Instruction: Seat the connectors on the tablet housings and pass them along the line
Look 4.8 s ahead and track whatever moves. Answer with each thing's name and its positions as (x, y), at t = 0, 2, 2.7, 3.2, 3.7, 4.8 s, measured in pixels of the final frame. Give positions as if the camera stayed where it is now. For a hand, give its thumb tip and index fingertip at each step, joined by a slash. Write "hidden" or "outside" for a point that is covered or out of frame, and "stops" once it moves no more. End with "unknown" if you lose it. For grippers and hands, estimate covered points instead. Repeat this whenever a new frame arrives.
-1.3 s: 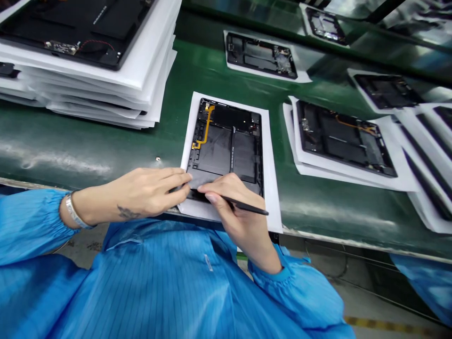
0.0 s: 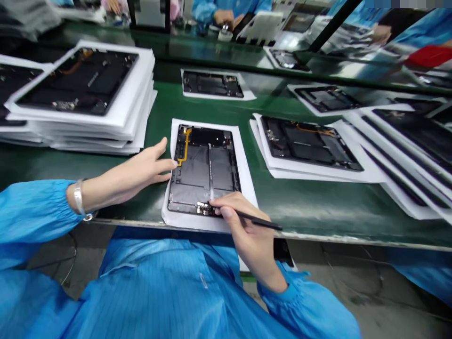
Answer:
black tweezers: (246, 217) (240, 163) (371, 328) (266, 219) (244, 199) (212, 214)
black tablet housing on white sheet: (213, 84) (215, 56) (227, 175) (223, 170) (227, 164) (230, 166)
left hand: (173, 160)/(170, 133) (244, 1)/outside (221, 243)/(230, 210) (188, 189)/(186, 193) (186, 190)/(191, 197) (193, 188)/(191, 191)
right hand: (222, 203)/(210, 205) (229, 159)/(221, 166) (308, 288)/(271, 257) (246, 207)/(222, 201) (233, 191)/(216, 195) (206, 198)/(196, 192)

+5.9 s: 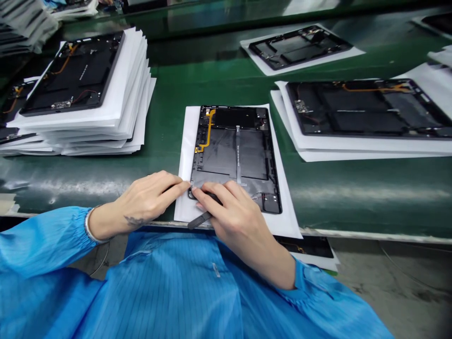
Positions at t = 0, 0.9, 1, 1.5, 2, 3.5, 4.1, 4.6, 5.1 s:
black tweezers: (201, 218) (200, 219) (200, 219) (212, 215) hidden hidden hidden hidden hidden
black tablet housing on white sheet: (235, 157) (235, 156) (236, 157) (235, 158) (223, 152) (217, 156) (218, 156) (220, 154) (224, 153)
left hand: (175, 192)/(189, 186) (186, 190)/(187, 190) (181, 184)/(185, 183) (179, 202)/(190, 195) (191, 197)/(202, 169) (191, 194)/(204, 172) (192, 195)/(203, 173) stops
right hand: (202, 201)/(194, 191) (201, 201)/(195, 188) (199, 203)/(195, 189) (196, 221)/(199, 178) (219, 194)/(196, 184) (224, 195)/(193, 184) (206, 201)/(200, 197) (202, 203)/(204, 203) (203, 197)/(203, 199)

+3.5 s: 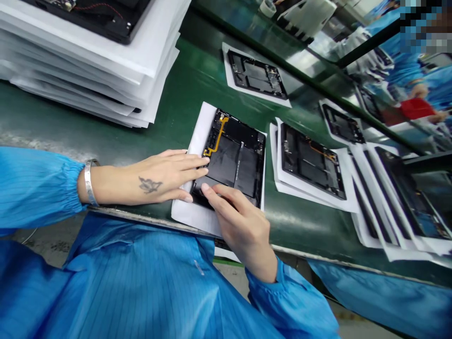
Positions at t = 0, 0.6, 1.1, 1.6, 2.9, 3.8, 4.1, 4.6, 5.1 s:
black tweezers: hidden hidden hidden hidden (257, 259) (241, 216) (261, 233) (264, 227) (250, 246)
black tablet housing on white sheet: (233, 165) (233, 165) (236, 164) (238, 163) (245, 170) stops
left hand: (192, 195)/(210, 175) (192, 195)/(208, 175) (191, 195)/(207, 173) (191, 195)/(206, 171) (190, 199)/(203, 192) (180, 192)/(195, 192) (203, 200)/(207, 194) (206, 203)/(208, 197) (198, 197)/(209, 196)
right hand: (222, 203)/(202, 186) (207, 206)/(198, 199) (203, 206)/(201, 205) (204, 201)/(199, 200) (232, 225)/(228, 215) (221, 204)/(214, 204) (241, 218)/(231, 215) (243, 213)/(235, 213) (232, 225)/(222, 221)

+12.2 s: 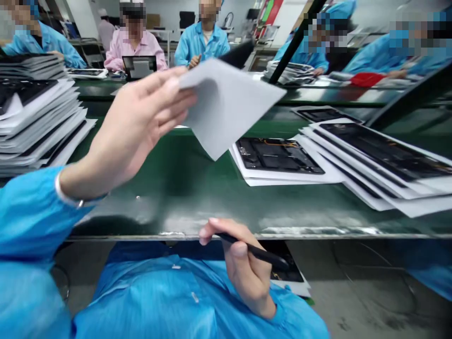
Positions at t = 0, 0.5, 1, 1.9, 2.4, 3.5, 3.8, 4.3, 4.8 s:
black tweezers: (247, 248) (223, 225) (201, 205) (159, 218) (162, 218) (156, 230) (155, 231) (161, 206) hidden
black tablet housing on white sheet: (225, 80) (176, 180) (172, 179) (171, 176) (171, 176) (173, 177) (173, 177) (172, 177) (168, 176)
left hand: (185, 91)/(202, 82) (178, 231)/(184, 203) (148, 215)/(149, 211) (144, 205)/(147, 204) (143, 201)/(145, 202) (141, 203)/(141, 212) (137, 209)/(145, 206) (135, 211)/(146, 206) (131, 219)/(148, 214)

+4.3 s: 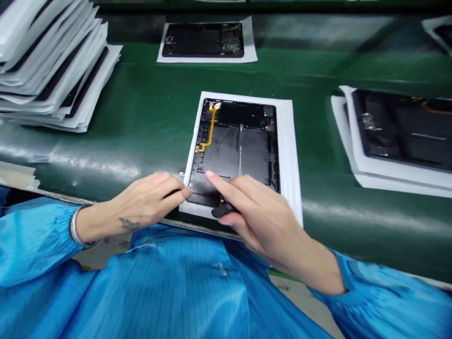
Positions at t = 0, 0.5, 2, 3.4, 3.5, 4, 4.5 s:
black tweezers: (223, 209) hidden hidden (231, 201) (230, 202) (230, 208) (259, 227)
black tablet housing on white sheet: (235, 155) (228, 153) (222, 154) (224, 155) (223, 154) (224, 157) (225, 158)
left hand: (177, 197)/(190, 191) (170, 202)/(191, 200) (168, 204)/(191, 200) (187, 201)/(202, 190) (188, 200)/(201, 191) (175, 198)/(193, 194) (191, 199)/(199, 195)
right hand: (215, 219)/(203, 179) (217, 197)/(195, 185) (211, 195)/(200, 178) (208, 190)/(196, 195) (207, 192)/(195, 196) (206, 199)/(197, 200) (231, 214)/(220, 210)

